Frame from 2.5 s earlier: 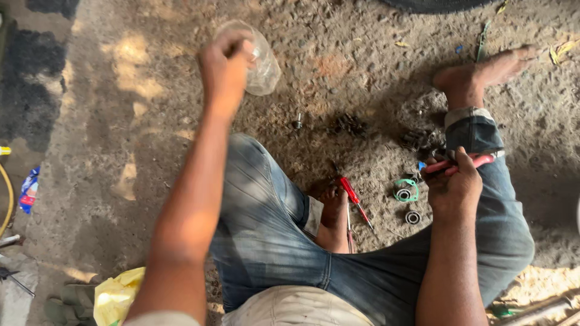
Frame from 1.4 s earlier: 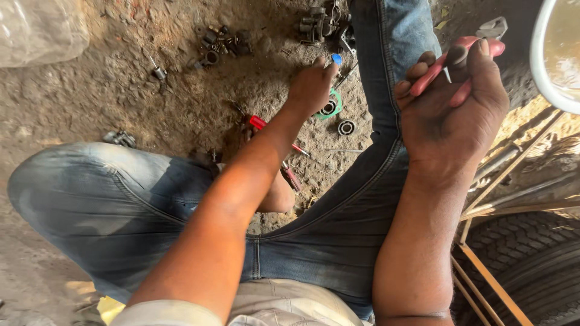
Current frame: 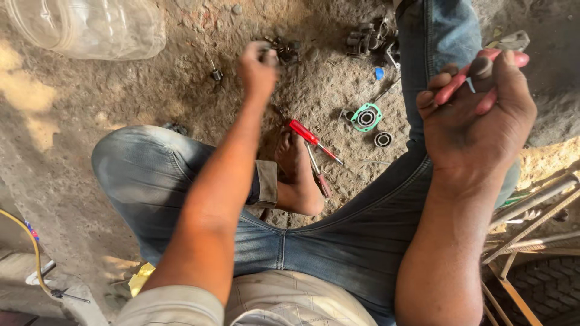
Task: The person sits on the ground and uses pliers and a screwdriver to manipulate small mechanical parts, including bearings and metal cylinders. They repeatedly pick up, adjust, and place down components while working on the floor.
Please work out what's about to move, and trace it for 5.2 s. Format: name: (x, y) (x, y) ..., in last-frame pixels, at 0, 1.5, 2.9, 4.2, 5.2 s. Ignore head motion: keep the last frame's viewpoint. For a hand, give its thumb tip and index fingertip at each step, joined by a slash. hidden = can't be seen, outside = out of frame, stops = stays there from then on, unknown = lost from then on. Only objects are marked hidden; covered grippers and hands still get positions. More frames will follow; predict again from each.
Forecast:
red-handled pliers: (485, 63) (472, 65) (485, 66) (479, 69) (466, 63)
left hand: (275, 54)/(272, 46) (264, 55)/(260, 53) (362, 16)/(370, 4) (388, 47)/(390, 41) (367, 44)/(376, 40)
right hand: (516, 64)/(486, 75) (495, 50)/(466, 67) (513, 61)/(483, 61) (504, 66)/(470, 74) (496, 55)/(464, 66)

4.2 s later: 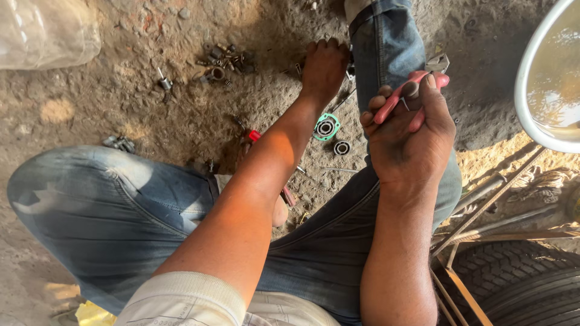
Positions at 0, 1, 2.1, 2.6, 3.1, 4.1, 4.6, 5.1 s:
red-handled pliers: (419, 83) (407, 77) (392, 84) (402, 85) (333, 76) (342, 123) (345, 123) (334, 106)
small metal bolt: hidden hidden hidden hidden hidden (81, 76) (61, 55) (137, 30)
left hand: (339, 56)/(341, 50) (320, 51)/(328, 48) (191, 66)/(188, 50) (180, 70)/(176, 50) (182, 108)/(184, 102) (98, 74)/(74, 27) (30, 35)/outside (149, 35)/(156, 13)
right hand: (439, 81)/(411, 87) (432, 71)/(405, 80) (387, 66)/(380, 81) (395, 70)/(390, 83) (321, 74)/(315, 86) (330, 129)/(331, 138) (333, 128)/(333, 137) (321, 122)/(323, 130)

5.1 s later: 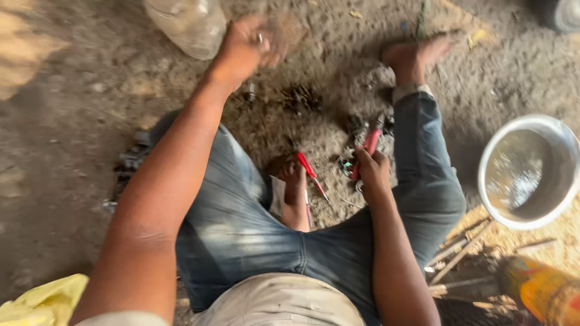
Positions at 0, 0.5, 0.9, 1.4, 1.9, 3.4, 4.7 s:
red-handled pliers: (372, 141) (372, 137) (447, 113) (469, 117) (458, 111) (452, 110) (344, 137)
grey metal pump housing: (355, 127) (355, 127) (355, 127) (355, 127) (385, 105) (389, 95) (407, 110)
small metal bolt: (260, 38) (284, 76) hidden hidden hidden hidden hidden
left hand: (271, 45)/(277, 32) (280, 43)/(295, 62) (268, 56)/(263, 63) (335, 100)/(335, 95) (348, 118)/(364, 94) (354, 113)/(356, 89) (320, 99)/(324, 45)
right hand: (359, 150)/(356, 158) (361, 142)/(357, 148) (421, 130)/(415, 130) (459, 126)/(446, 126) (449, 119)/(434, 122) (444, 116)/(430, 122) (343, 168)/(350, 147)

